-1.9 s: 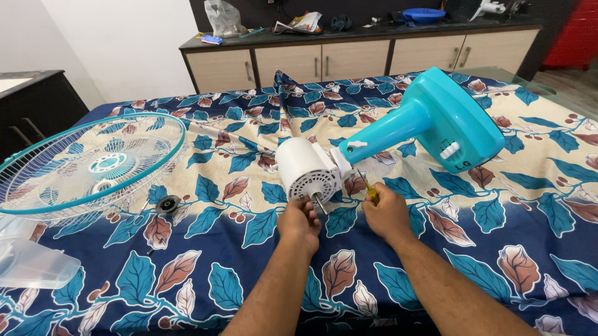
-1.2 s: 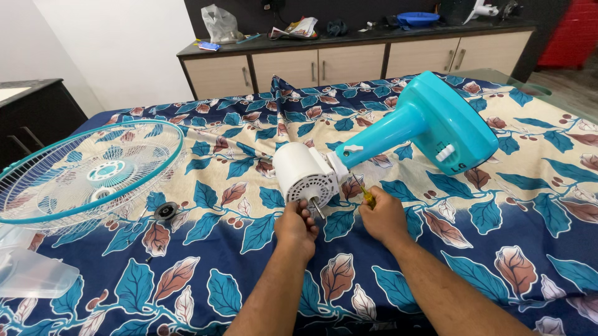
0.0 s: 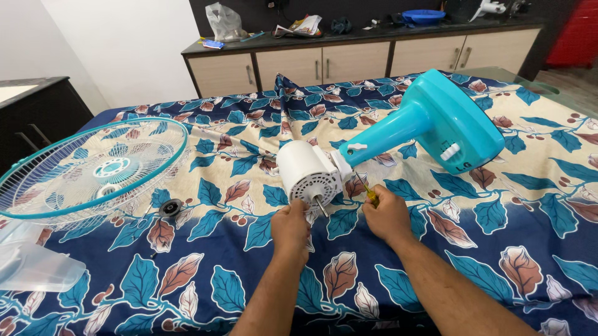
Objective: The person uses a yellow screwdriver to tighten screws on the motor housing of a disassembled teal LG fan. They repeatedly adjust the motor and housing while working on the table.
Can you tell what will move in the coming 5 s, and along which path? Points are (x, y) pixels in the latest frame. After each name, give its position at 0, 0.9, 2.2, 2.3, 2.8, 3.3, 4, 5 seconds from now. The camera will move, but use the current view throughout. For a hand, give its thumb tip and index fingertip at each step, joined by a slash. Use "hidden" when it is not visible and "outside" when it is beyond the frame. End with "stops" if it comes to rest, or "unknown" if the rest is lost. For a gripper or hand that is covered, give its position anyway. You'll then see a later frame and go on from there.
yellow screwdriver: (369, 193) (235, 253) (335, 217) (335, 217) (331, 214) (326, 215) (324, 213) (327, 208)
left hand: (303, 202)/(308, 209) (142, 257)/(138, 259) (154, 256)/(125, 247) (184, 243)/(155, 231) (342, 249)/(323, 216) (338, 248)/(321, 214) (338, 247)/(321, 214) (308, 211)/(320, 213)
right hand: (366, 203)/(369, 200) (242, 261)/(239, 246) (330, 237)/(331, 228) (329, 232)/(330, 220) (335, 217)/(331, 210) (329, 218)/(327, 211) (328, 219)/(326, 212) (350, 219)/(334, 209)

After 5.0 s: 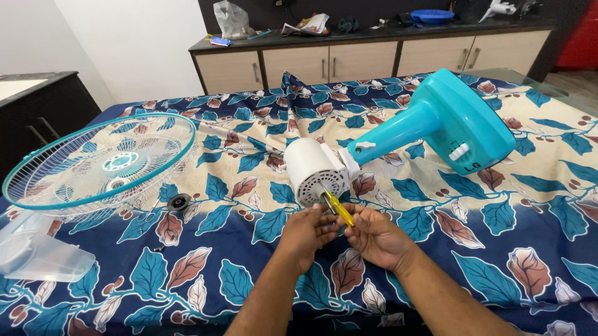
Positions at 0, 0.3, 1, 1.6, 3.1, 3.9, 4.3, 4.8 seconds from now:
yellow screwdriver: (336, 205) (339, 206) (335, 208) (337, 203) (333, 197) (330, 196) (326, 193) (328, 207)
left hand: (317, 209)/(328, 211) (330, 210)/(340, 209) (327, 207)/(335, 212) (327, 204)/(331, 213) (326, 204)/(328, 213) (324, 204)/(330, 212) (323, 204)/(329, 212) (315, 204)/(326, 207)
right hand: (359, 217)/(343, 207) (359, 215)/(342, 209) (345, 214)/(351, 210) (342, 218)/(351, 210) (327, 205)/(337, 208) (332, 192)/(334, 198) (328, 203)/(330, 200) (326, 208)/(326, 197)

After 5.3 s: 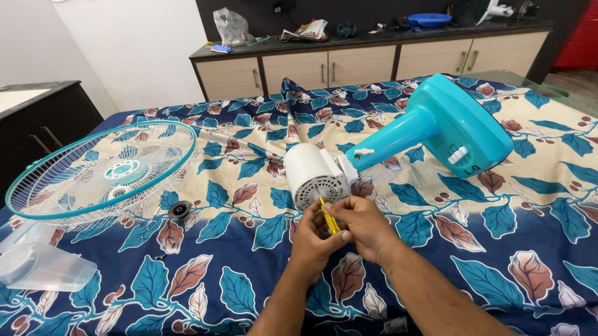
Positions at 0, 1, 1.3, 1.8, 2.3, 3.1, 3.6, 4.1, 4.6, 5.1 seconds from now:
yellow screwdriver: (328, 215) (327, 213) (330, 210) (327, 211) (328, 212) (327, 209) (327, 206) (329, 201) stops
left hand: (348, 234)/(328, 200) (347, 240)/(325, 200) (346, 237)/(326, 200) (336, 232)/(325, 201) (323, 214)/(335, 213) (325, 214)/(335, 216) (323, 211)/(334, 214) (325, 213)/(333, 217) stops
right hand: (329, 205)/(330, 209) (335, 214)/(327, 221) (333, 210)/(327, 213) (337, 215)/(320, 217) (336, 215)/(330, 220) (323, 214)/(329, 218) (330, 213)/(333, 211) (331, 207)/(334, 202) (333, 199)/(335, 216) (334, 204)/(338, 200)

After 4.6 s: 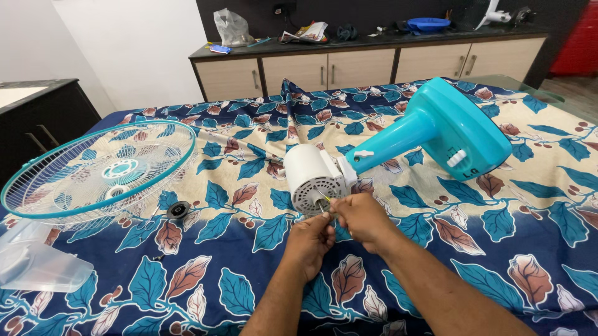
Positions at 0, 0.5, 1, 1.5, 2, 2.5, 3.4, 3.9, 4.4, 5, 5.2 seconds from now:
yellow screwdriver: (330, 200) (332, 202) (331, 211) (346, 216) (340, 218) (301, 217) (309, 165) (301, 162) (300, 163) (287, 210) (291, 209)
left hand: (326, 214)/(333, 219) (327, 215)/(332, 221) (322, 214)/(331, 221) (326, 217)/(322, 213) (346, 234)/(328, 230) (305, 224)/(294, 228) (315, 166)/(305, 159) (304, 154)/(292, 154) (299, 151)/(289, 156) (287, 216)/(283, 212) (286, 219)/(284, 215)
right hand: (334, 201)/(335, 218) (334, 206)/(338, 202) (333, 205)/(328, 210) (348, 208)/(338, 204) (343, 214)/(341, 212) (330, 225)/(326, 219) (325, 227)/(320, 217) stops

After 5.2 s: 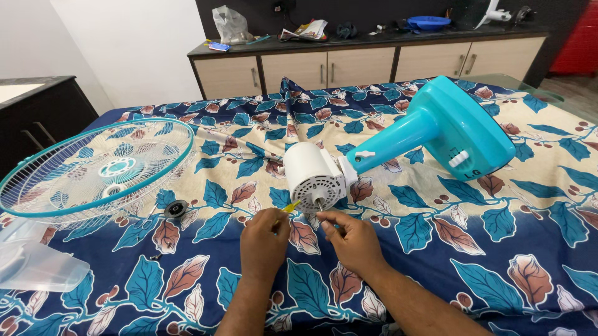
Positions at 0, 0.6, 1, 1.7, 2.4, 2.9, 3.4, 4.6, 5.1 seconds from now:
yellow screwdriver: (291, 207) (292, 208) (292, 210) (291, 209) (295, 207) (320, 190) (324, 213) (339, 190) (325, 192)
left hand: (285, 218)/(283, 213) (289, 217)/(286, 214) (292, 216)/(288, 216) (290, 217)/(286, 216) (292, 217)/(288, 218) (316, 197)/(310, 195) (325, 223)/(317, 216) (324, 202)/(315, 204) (321, 209)/(314, 206)
right hand: (323, 224)/(320, 215) (324, 225)/(320, 216) (325, 225)/(320, 215) (324, 225)/(319, 216) (323, 226)/(320, 216) (323, 227)/(319, 215) (328, 214)/(325, 212) (340, 193)/(341, 188) (326, 196)/(328, 192)

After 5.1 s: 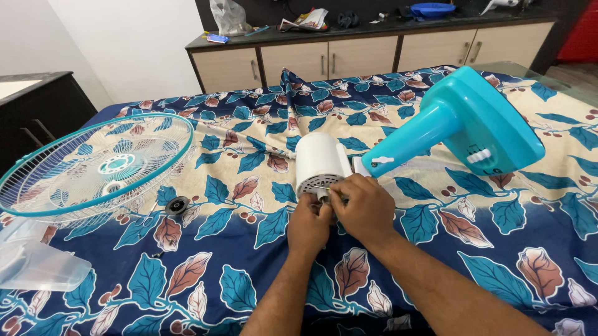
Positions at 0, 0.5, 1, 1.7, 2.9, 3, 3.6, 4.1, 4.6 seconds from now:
yellow screwdriver: (331, 189) (342, 189) (334, 186) (335, 187) (342, 217) (342, 217) (340, 216) (333, 215) (327, 210)
left hand: (326, 206)/(319, 203) (324, 204)/(318, 204) (325, 202)/(320, 204) (324, 203)/(318, 205) (337, 217)/(331, 225) (338, 218)/(332, 225) (338, 222)/(330, 226) (346, 247)/(334, 224) (337, 240)/(318, 209)
right hand: (332, 194)/(334, 189) (343, 193)/(346, 190) (339, 190)/(340, 186) (338, 191)/(342, 191) (339, 206)/(331, 217) (340, 207)/(331, 218) (335, 206)/(331, 213) (327, 205)/(328, 211) (329, 212)/(327, 217)

